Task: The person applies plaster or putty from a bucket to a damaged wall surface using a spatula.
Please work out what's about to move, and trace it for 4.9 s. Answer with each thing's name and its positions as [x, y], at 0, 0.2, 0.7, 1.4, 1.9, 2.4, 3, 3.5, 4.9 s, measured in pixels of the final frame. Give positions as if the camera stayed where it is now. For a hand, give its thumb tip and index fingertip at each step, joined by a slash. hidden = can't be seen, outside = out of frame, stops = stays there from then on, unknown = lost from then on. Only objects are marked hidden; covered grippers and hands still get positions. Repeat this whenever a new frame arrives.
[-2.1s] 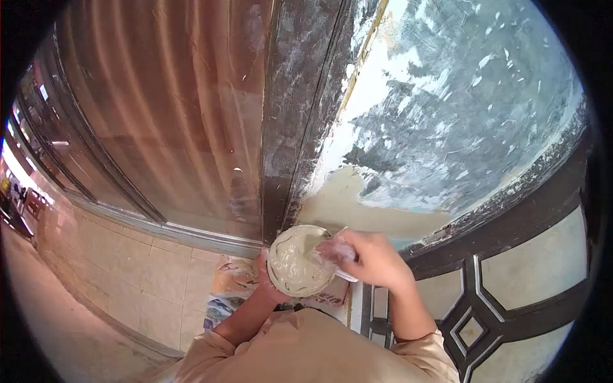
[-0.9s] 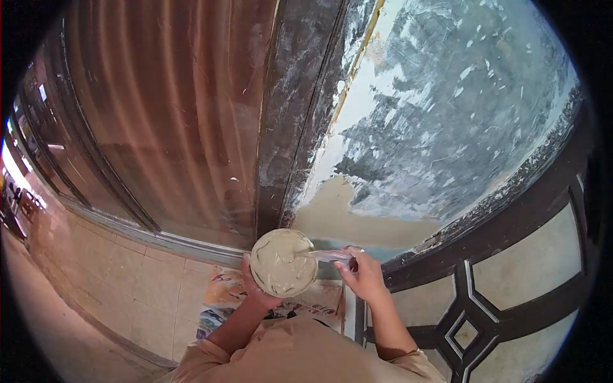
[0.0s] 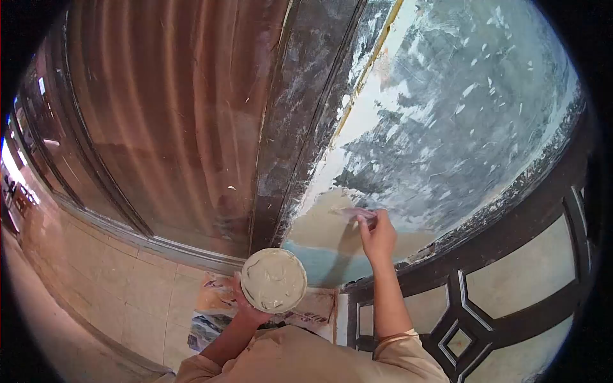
round tub of beige putty: [274, 281] [277, 279] [275, 278] [275, 277] [275, 277] [282, 277] [325, 280] [346, 280] [330, 271]
flat red putty spatula: [358, 214] [363, 211] [353, 213] [333, 214] [353, 206] [378, 204] [362, 258] [385, 250] [366, 227]
left hand: [233, 273]/[270, 260] [238, 271]/[273, 257] [234, 269]/[272, 258] [236, 267]/[272, 256] [236, 268]/[269, 256] [242, 267]/[277, 255] [288, 270]/[317, 257] [311, 274]/[341, 259] [298, 260]/[325, 250]
right hand: [358, 220]/[371, 217] [366, 214]/[380, 213] [357, 219]/[370, 216] [341, 220]/[352, 217] [358, 213]/[365, 212] [380, 212]/[388, 211] [372, 258]/[372, 240] [390, 254]/[392, 238] [372, 233]/[378, 225]

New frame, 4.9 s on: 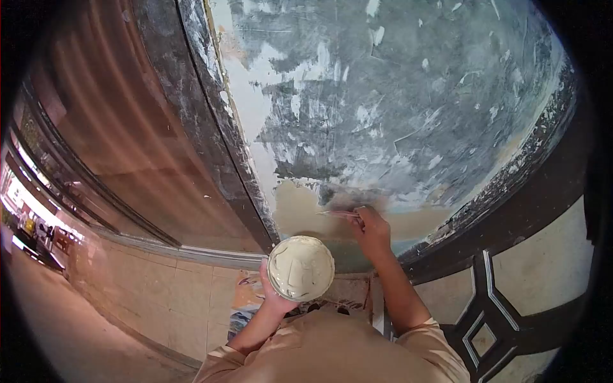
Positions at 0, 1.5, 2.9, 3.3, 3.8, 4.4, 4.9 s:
round tub of beige putty: [301, 268] [289, 262] [262, 266] [253, 263] [267, 259] [264, 261] [262, 262]
flat red putty spatula: [343, 215] [329, 209] [287, 221] [295, 202] [295, 243] [302, 237] [301, 186]
left hand: [262, 259]/[296, 246] [251, 254]/[283, 241] [231, 274]/[254, 249] [224, 277]/[246, 246] [229, 256]/[263, 237] unknown
right hand: [351, 221]/[358, 211] [342, 213]/[346, 209] [305, 228]/[299, 224] [309, 213]/[306, 207] [304, 239]/[301, 229] [312, 238]/[314, 230] [310, 194]/[316, 193]

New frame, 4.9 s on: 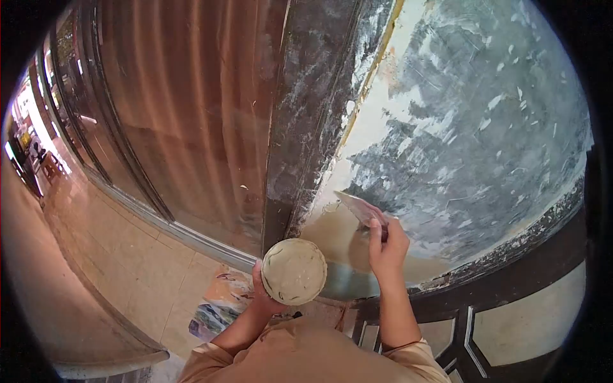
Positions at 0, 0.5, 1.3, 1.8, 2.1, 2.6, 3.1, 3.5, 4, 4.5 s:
round tub of beige putty: [294, 272] [290, 269] [291, 275] [292, 278] [289, 282] [279, 286] [268, 290] [265, 288] [277, 292] [287, 295]
flat red putty spatula: [364, 212] [359, 219] [355, 220] [397, 208] [384, 207] [344, 216] [321, 247] [329, 236] [329, 254] [400, 214]
right hand: [371, 222]/[374, 222] [368, 225]/[372, 227] [364, 230]/[370, 229] [408, 217]/[411, 215] [381, 222]/[384, 217] [360, 227]/[365, 224] [334, 250]/[337, 249] [347, 242]/[349, 238] [344, 261]/[343, 257] [419, 225]/[421, 217]

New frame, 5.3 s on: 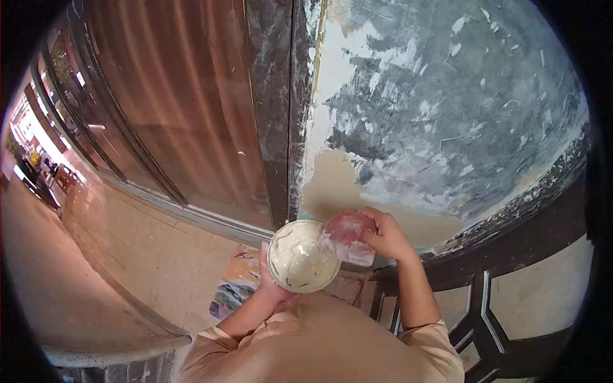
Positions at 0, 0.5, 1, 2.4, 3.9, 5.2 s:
round tub of beige putty: [304, 256] [310, 248] [310, 238] [313, 234] [316, 243] [290, 255]
flat red putty spatula: [348, 238] [359, 233] [370, 230] [380, 203] [394, 180] [345, 198]
left hand: [260, 241]/[301, 228] [269, 231]/[306, 222] [268, 227]/[303, 213] [274, 221]/[310, 211] [279, 232]/[312, 222] [246, 245]/[283, 228]
right hand: [358, 230]/[355, 220] [368, 229]/[367, 220] [376, 235]/[377, 229] [386, 211]/[393, 202] [402, 189]/[407, 184] [354, 206]/[355, 206]

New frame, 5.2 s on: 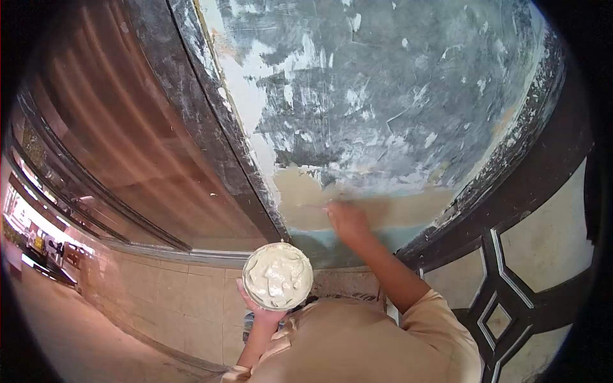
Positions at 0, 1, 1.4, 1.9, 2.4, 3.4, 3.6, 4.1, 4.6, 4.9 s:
round tub of beige putty: [278, 277] [294, 267] [301, 266] [311, 266] [344, 266] [391, 263] [391, 263] [392, 263] [389, 257] [376, 259]
flat red putty spatula: [317, 208] [385, 171] [353, 220] [366, 231] [405, 215] [455, 182] [441, 207] [447, 194] [434, 217] [420, 220]
left hand: [235, 279]/[265, 254] [252, 266]/[283, 246] [260, 265]/[291, 246] [270, 264]/[302, 245] [304, 264]/[335, 245] [362, 258]/[385, 244] [361, 260]/[383, 244] [360, 258]/[384, 245] [355, 253]/[380, 233] [337, 256]/[365, 238]
right hand: [328, 212]/[330, 211] [396, 178]/[396, 171] [362, 226]/[362, 221] [376, 233]/[375, 228] [417, 221]/[416, 216] [467, 190]/[466, 182] [451, 215]/[450, 208] [459, 202]/[458, 194] [441, 211]/[437, 202] [426, 206]/[411, 207]

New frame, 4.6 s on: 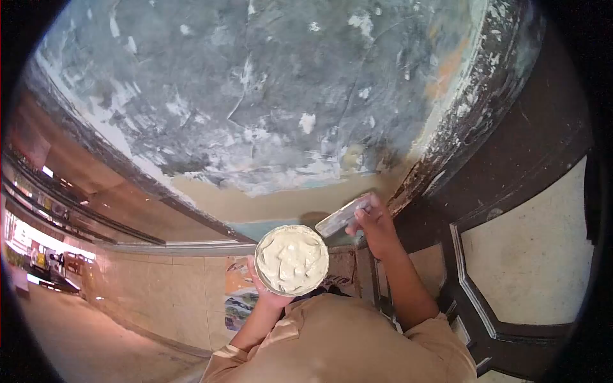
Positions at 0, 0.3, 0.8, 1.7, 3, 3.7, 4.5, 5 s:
round tub of beige putty: [291, 260] [277, 262] [236, 263] [200, 260] hidden [207, 261] [212, 256] [211, 253]
flat red putty spatula: [346, 215] [328, 220] [279, 233] [266, 220] [220, 236] [233, 232] [257, 194] [252, 198]
left hand: [248, 256]/[281, 234] [231, 258]/[266, 238] [195, 252]/[232, 237] [166, 255]/[192, 234] unknown
right hand: [356, 209]/[354, 196] [334, 203]/[317, 203] [291, 207]/[269, 213] [280, 213]/[274, 199] [224, 225]/[219, 204] [241, 232]/[240, 216] [267, 202]/[268, 191] [267, 202]/[267, 193]

